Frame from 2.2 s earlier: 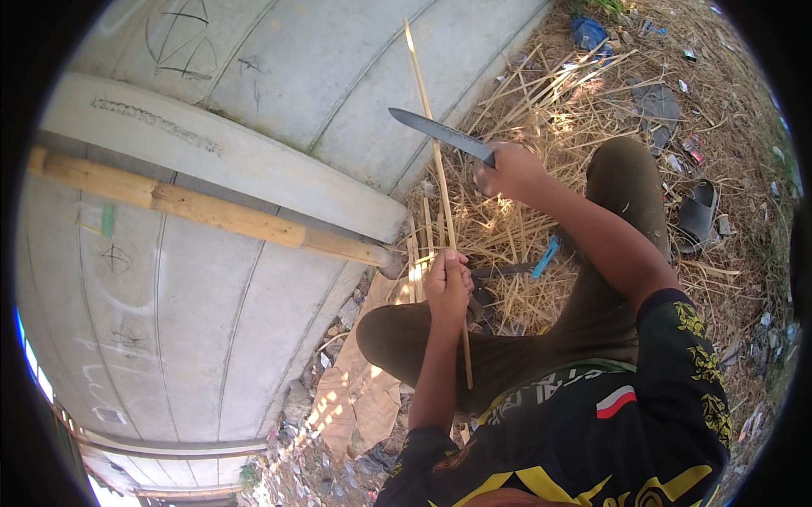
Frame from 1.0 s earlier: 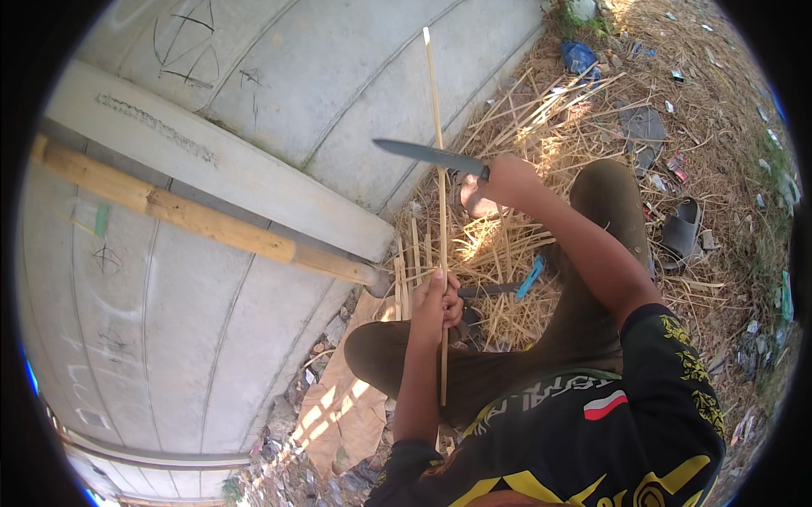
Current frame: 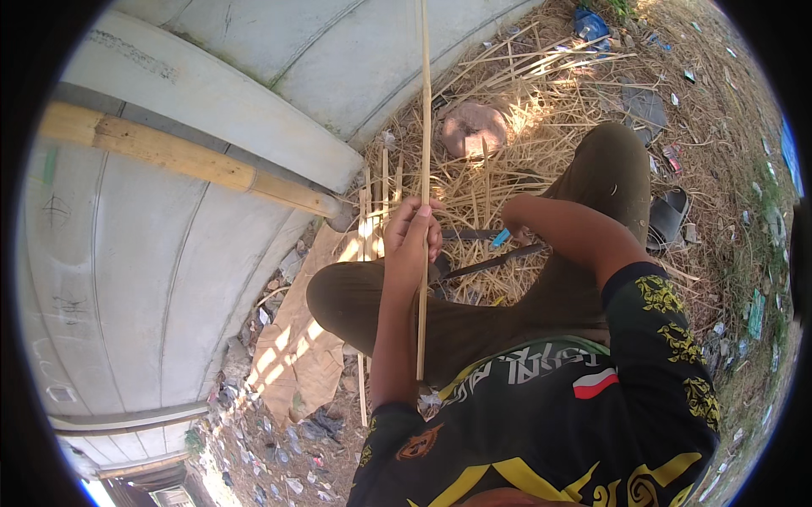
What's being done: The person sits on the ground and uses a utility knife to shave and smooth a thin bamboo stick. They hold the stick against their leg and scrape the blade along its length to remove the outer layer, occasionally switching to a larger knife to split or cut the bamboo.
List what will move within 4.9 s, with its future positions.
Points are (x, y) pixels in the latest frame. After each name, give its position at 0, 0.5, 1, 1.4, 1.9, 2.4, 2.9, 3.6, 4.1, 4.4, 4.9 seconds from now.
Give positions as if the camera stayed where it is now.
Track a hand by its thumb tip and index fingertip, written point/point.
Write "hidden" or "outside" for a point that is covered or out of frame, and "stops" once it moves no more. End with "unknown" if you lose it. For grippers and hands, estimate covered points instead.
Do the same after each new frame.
thin bamboo stick: (426, 171) (434, 164) (436, 152) (460, 161) (461, 180) (537, 197) (552, 214) (566, 241) (561, 247) (554, 259) (531, 299)
blue utility knife: (502, 236) (510, 233) (482, 221) (513, 80) (468, 125) (573, 176) (580, 222) (579, 234) (581, 238) (585, 247) (595, 251)
left hand: (424, 206)/(439, 206) (429, 212)/(444, 215) (444, 211)/(449, 212) (462, 222)/(458, 225) (471, 187)/(471, 182) (535, 202)/(540, 217) (554, 228)/(545, 238) (565, 252)/(555, 261) (559, 261)/(548, 264) (554, 273)/(543, 275) (524, 319)/(514, 321)
right hand: (523, 238)/(524, 231) (511, 236)/(500, 223) (495, 221)/(498, 218) (488, 56)/(476, 79) (451, 135)/(475, 156) (579, 192)/(596, 186) (590, 249)/(612, 248) (592, 261)/(611, 266) (585, 260)/(612, 263) (582, 267)/(610, 268) (584, 270)/(613, 273)

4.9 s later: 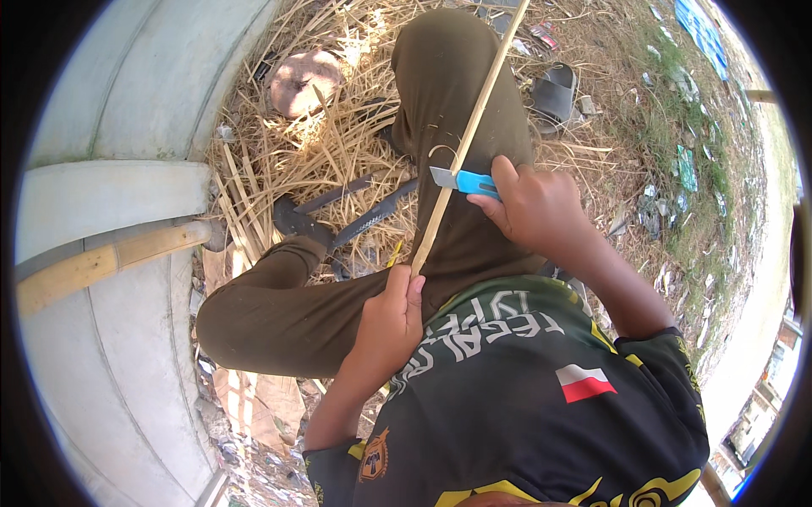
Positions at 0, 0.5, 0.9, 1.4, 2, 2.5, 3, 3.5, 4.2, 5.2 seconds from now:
thin bamboo stick: (421, 253) (391, 321) (389, 218) (456, 186) (466, 183) (453, 206) (402, 288) (454, 194) (463, 199) (372, 325)
blue utility knife: (475, 184) (516, 124) (523, 144) (492, 173) (493, 174) (490, 180) (497, 158) (492, 163) (495, 191) (508, 155)
left hand: (422, 280)/(413, 284) (341, 436)/(337, 429) (368, 340)/(375, 336) (451, 209)/(449, 221) (461, 201)/(455, 224) (449, 229)/(450, 249) (370, 365)/(374, 381) (447, 224)/(446, 236) (459, 213)/(464, 235) (321, 419)/(331, 429)
right hand: (472, 197)/(512, 186) (500, 147)/(526, 162) (515, 158)/(526, 171) (487, 191)/(521, 188) (488, 193)/(522, 189) (483, 193)/(518, 189) (490, 174)/(517, 181) (489, 182)/(520, 183) (490, 200)/(521, 195) (500, 172)/(526, 183)

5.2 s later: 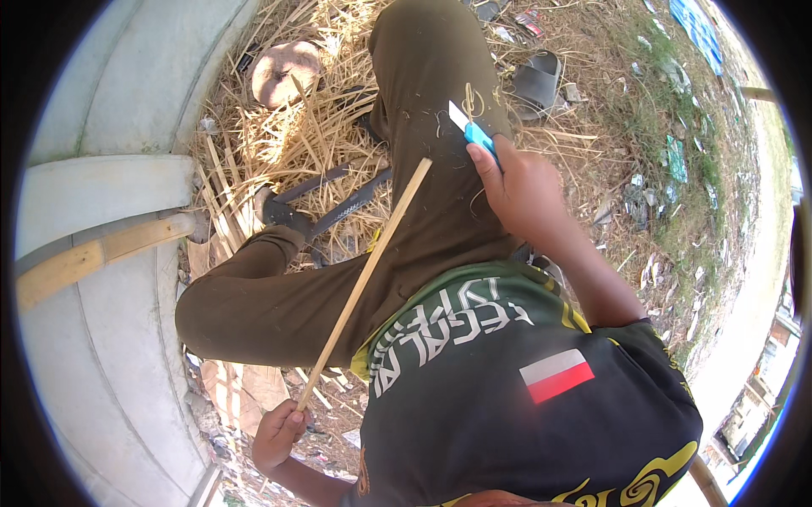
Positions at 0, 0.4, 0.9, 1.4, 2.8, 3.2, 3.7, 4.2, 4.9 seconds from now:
thin bamboo stick: (346, 313) (358, 218) (439, 152) (426, 177) (317, 304) (307, 248) (434, 161) (427, 176) (399, 242)
blue utility knife: (478, 138) (483, 148) (476, 151) (467, 165) (472, 149) (498, 145) (470, 156) (467, 164) (466, 164)
left hand: (297, 408)/(307, 418) (340, 294)/(351, 302) (439, 166)/(432, 180) (425, 192)/(420, 202) (262, 417)/(269, 423) (285, 362)/(296, 360) (432, 180)/(426, 197) (427, 194)/(418, 209) (384, 287)/(378, 301)
right hand: (469, 155)/(498, 167) (475, 162)/(496, 168) (469, 167)/(503, 174) (459, 179)/(497, 178) (459, 166)/(493, 174) (483, 157)/(497, 165) (462, 172)/(499, 174) (458, 179)/(492, 178) (458, 180)/(492, 177)

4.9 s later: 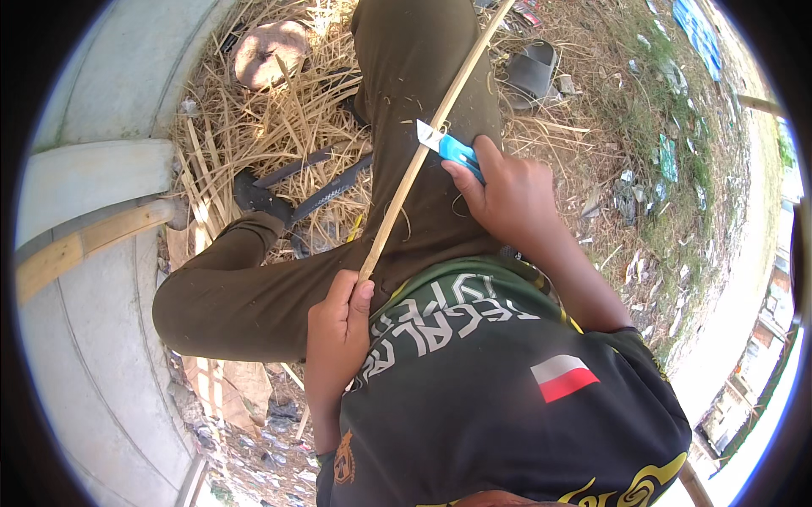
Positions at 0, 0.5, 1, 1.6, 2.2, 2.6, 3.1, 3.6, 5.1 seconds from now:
thin bamboo stick: (383, 233) (333, 303) (296, 232) (418, 141) (414, 150) (402, 189) (371, 268) (401, 184) (250, 306)
blue utility knife: (457, 152) (463, 150) (487, 137) (462, 148) (459, 155) (453, 171) (476, 132) (456, 140) (474, 135)
left hand: (367, 282)/(361, 295) (288, 405)/(292, 415) (278, 330)/(297, 330) (415, 157)/(406, 170) (410, 161)/(407, 184) (393, 206)/(396, 220) (342, 320)/(344, 326) (392, 208)/(388, 218) (263, 421)/(277, 423)
right hand: (447, 170)/(483, 167) (453, 159)/(486, 167) (474, 150)/(486, 159) (451, 165)/(489, 169) (445, 170)/(489, 170) (440, 185)/(482, 173) (459, 148)/(492, 164) (445, 158)/(486, 165) (461, 149)/(490, 165)

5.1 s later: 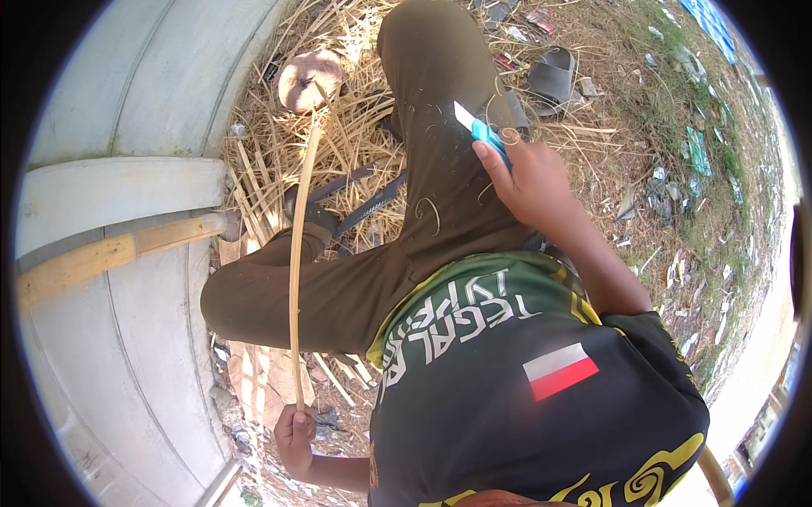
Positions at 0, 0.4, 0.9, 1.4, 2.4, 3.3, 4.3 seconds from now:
thin bamboo stick: (294, 304) (413, 186) (420, 192) (392, 270) (427, 188) (393, 276) (405, 168)
blue utility knife: (486, 137) (476, 142) (475, 151) (482, 139) (469, 153) (482, 142) (480, 144)
left hand: (296, 410)/(310, 415) (407, 199)/(411, 207) (416, 205)/(421, 215) (373, 311)/(383, 310) (421, 206)/(421, 202) (375, 317)/(374, 315) (411, 189)/(408, 194)
right hand: (474, 150)/(506, 164) (467, 156)/(502, 163) (464, 166)/(505, 167) (469, 152)/(504, 160) (462, 172)/(501, 169) (470, 157)/(508, 165) (471, 159)/(506, 163)

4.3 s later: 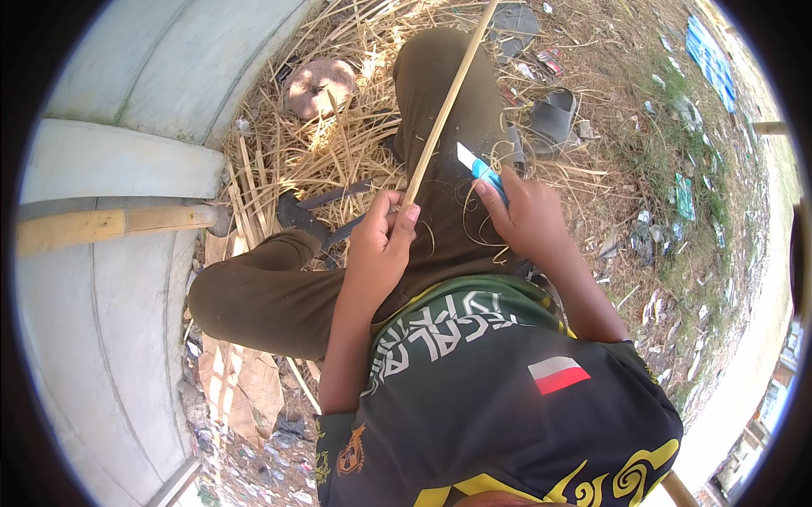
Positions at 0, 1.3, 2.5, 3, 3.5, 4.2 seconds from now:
thin bamboo stick: (414, 188) (411, 253) (416, 214) (427, 205) (417, 232) (372, 301)
blue utility knife: (486, 175) (492, 163) (491, 175) (483, 180) (472, 189) (484, 173)
left hand: (417, 208)/(412, 212) (401, 280)/(398, 286) (411, 234)/(405, 231) (430, 215)/(419, 217) (423, 241)/(414, 247) (354, 345)/(350, 348)
right hand: (476, 188)/(507, 196) (478, 178)/(510, 192) (480, 187)/(508, 198) (471, 193)/(507, 201) (466, 201)/(501, 203) (475, 183)/(503, 200)

